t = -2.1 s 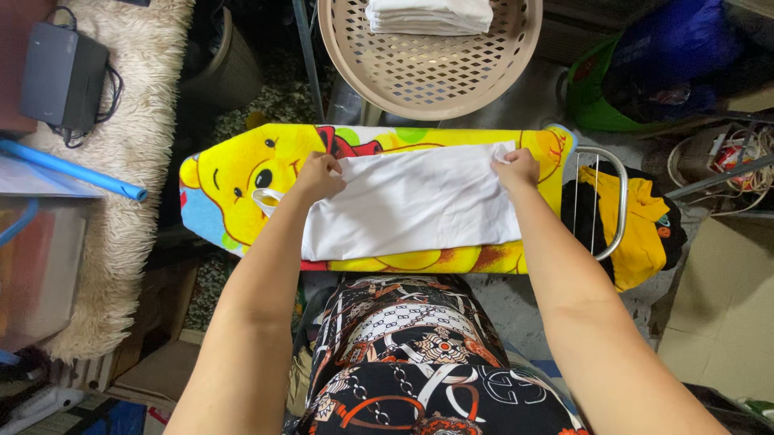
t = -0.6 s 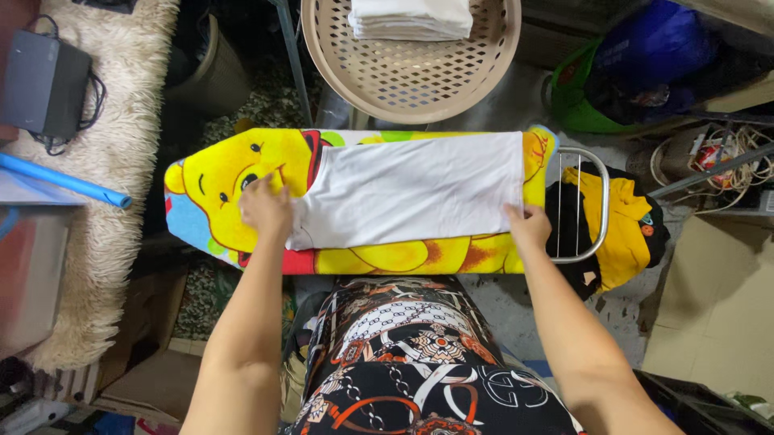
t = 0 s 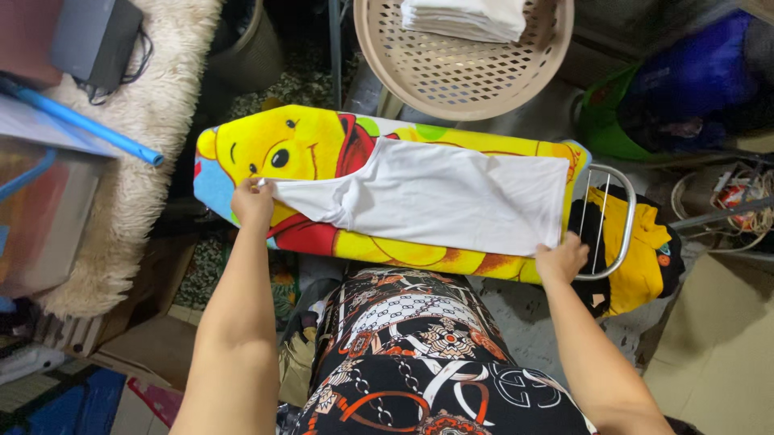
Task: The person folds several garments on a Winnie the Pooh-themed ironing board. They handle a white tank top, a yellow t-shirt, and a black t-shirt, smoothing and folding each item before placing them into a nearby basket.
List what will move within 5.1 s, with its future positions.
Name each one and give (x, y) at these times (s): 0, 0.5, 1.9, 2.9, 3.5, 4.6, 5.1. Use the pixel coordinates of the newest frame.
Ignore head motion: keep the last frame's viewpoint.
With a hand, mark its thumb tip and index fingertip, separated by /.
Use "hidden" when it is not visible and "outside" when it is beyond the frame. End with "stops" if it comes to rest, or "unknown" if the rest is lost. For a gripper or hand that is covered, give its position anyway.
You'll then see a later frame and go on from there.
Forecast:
left hand: (269, 181)/(260, 183) (296, 189)/(286, 189) (262, 192)/(261, 173) (276, 182)/(271, 185) (256, 180)/(252, 187) (266, 185)/(267, 186) (256, 183)/(255, 182)
right hand: (537, 244)/(561, 234) (424, 236)/(416, 197) stops

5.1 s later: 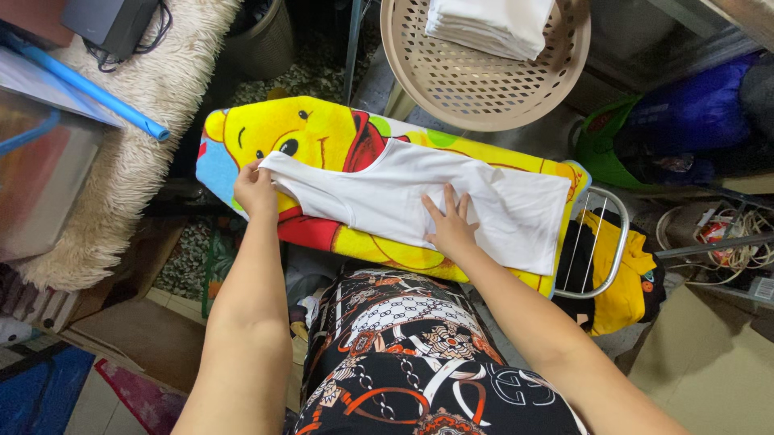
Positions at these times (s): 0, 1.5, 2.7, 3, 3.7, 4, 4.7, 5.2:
white tank top: (426, 196) (432, 199) (494, 204) (556, 181) (559, 119) (537, 132) (494, 239) (460, 205)
left hand: (265, 167)/(264, 166) (411, 232)/(400, 200) (412, 154)/(396, 138) (475, 105)/(467, 62) (477, 11)/(462, 5) (474, 56)/(472, 31) (413, 288)/(413, 276) (413, 167)/(410, 164)
right hand: (427, 241)/(422, 198) (418, 225)/(416, 196) (577, 151)/(583, 143) (649, 161)/(662, 128) (668, 96)/(684, 75) (625, 102)/(646, 67) (530, 307)/(529, 299) (500, 183)/(501, 180)

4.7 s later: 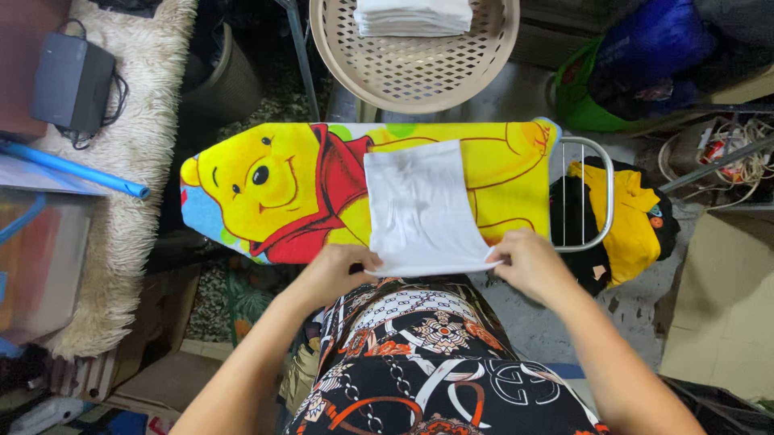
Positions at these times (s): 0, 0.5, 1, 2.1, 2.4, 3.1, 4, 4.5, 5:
white tank top: (421, 213) (414, 192) (417, 177) (421, 139) outside outside outside stops
yellow sleeveless shirt: (625, 221) (625, 221) (625, 221) (625, 221) (625, 221) (625, 221) (625, 221) (625, 221) (630, 236)
left hand: (372, 278)/(369, 267) (365, 165)/(363, 163) (403, 182)/(403, 153) (401, 141)/(390, 137) outside outside (611, 263)/(638, 215) (646, 266)/(665, 225) (649, 260)/(664, 225)
right hand: (493, 267)/(491, 259) (454, 156)/(455, 153) (403, 173)/(408, 148) (462, 133)/(466, 123) outside outside (617, 245)/(638, 239) (598, 228)/(606, 211) (598, 240)/(599, 234)

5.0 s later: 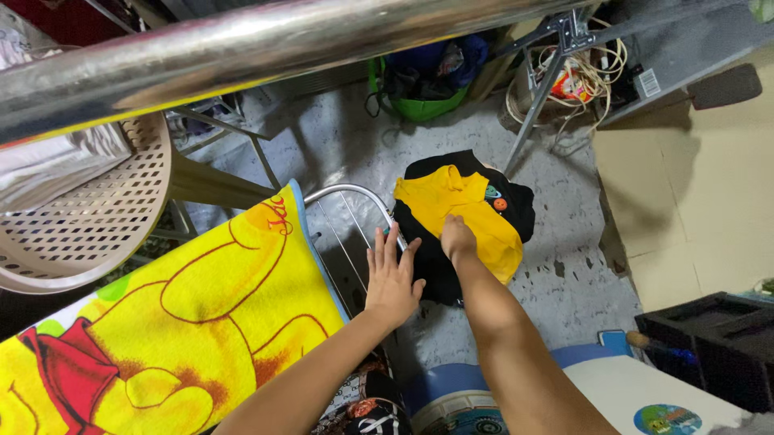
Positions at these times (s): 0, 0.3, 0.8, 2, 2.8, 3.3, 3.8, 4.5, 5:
yellow sleeveless shirt: (466, 215) (465, 202) (396, 304) (164, 346) (152, 338) (79, 328) (121, 356) (193, 317) (197, 312)
left hand: (421, 282)/(415, 237) (421, 282)/(417, 239) (389, 338)/(375, 275) (157, 418)/(142, 400) (80, 428)/(73, 419) outside outside (118, 386)/(110, 369) (153, 400)/(144, 381)
right hand: (445, 230)/(447, 222) (460, 216)/(462, 217) (403, 277)/(407, 272) (267, 331)/(260, 309) (243, 337)/(233, 328) (188, 229)/(162, 218) (272, 288)/(268, 293) (261, 241)/(273, 215) (259, 258)/(275, 238)

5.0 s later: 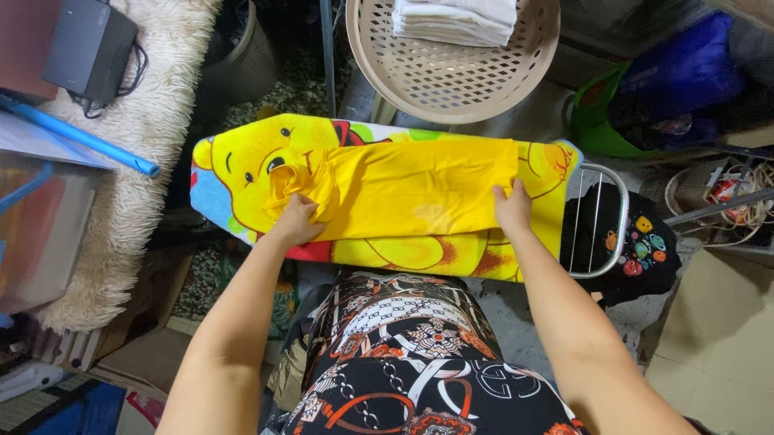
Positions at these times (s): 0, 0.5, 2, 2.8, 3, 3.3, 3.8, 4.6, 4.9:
yellow sleeveless shirt: (405, 187) (435, 219) (428, 215) (410, 209) (410, 208) (409, 211) (421, 213) (442, 205) (445, 205)
left hand: (324, 228)/(315, 207) (330, 212)/(330, 206) (280, 215)/(272, 204) (275, 192)/(265, 199) (279, 199)/(265, 205) (313, 228)/(298, 225) (309, 225)/(300, 215) (386, 161)/(382, 149) (382, 156)/(380, 150)
right hand: (496, 186)/(517, 181) (531, 234)/(553, 221) (390, 201)/(392, 195) (390, 161)/(393, 154) (386, 162)/(390, 148) (393, 196)/(393, 175) (406, 240)/(408, 206) (561, 188)/(567, 190) (571, 185)/(574, 185)

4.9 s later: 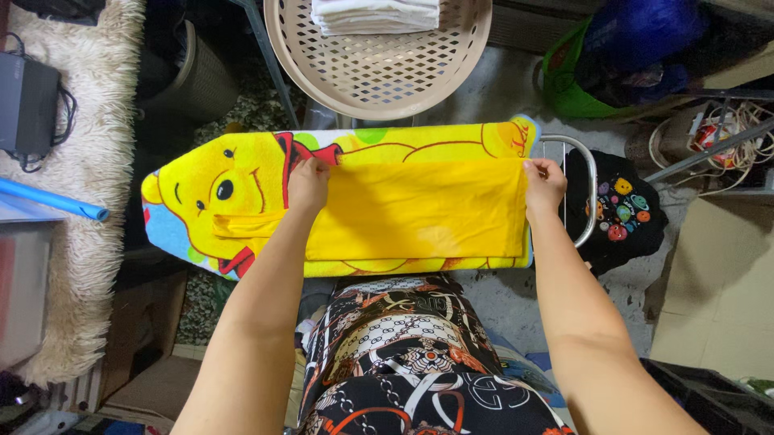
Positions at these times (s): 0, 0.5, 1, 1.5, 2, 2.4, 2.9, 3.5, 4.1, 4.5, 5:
yellow sleeveless shirt: (399, 211) (398, 210) (384, 220) (371, 241) (367, 230) (363, 181) (364, 248) (385, 212) (380, 201) (385, 205) (387, 208)
left hand: (329, 172)/(326, 166) (330, 175)/(323, 169) (362, 251)/(368, 267) (337, 263)/(337, 257) (282, 193)/(257, 168) (280, 116)/(275, 88) (332, 303)/(329, 296) (342, 198)/(338, 189) (378, 205)/(370, 175) (381, 216)/(363, 186) (370, 228)/(361, 221)
right hand: (527, 165)/(530, 164) (517, 162)/(524, 162) (401, 199)/(398, 175) (350, 201)/(359, 191) (447, 161)/(452, 115) (467, 115)/(462, 78) (450, 285)/(445, 269) (425, 181)/(428, 180) (371, 190)/(374, 164) (394, 197)/(406, 167) (423, 217)/(431, 202)

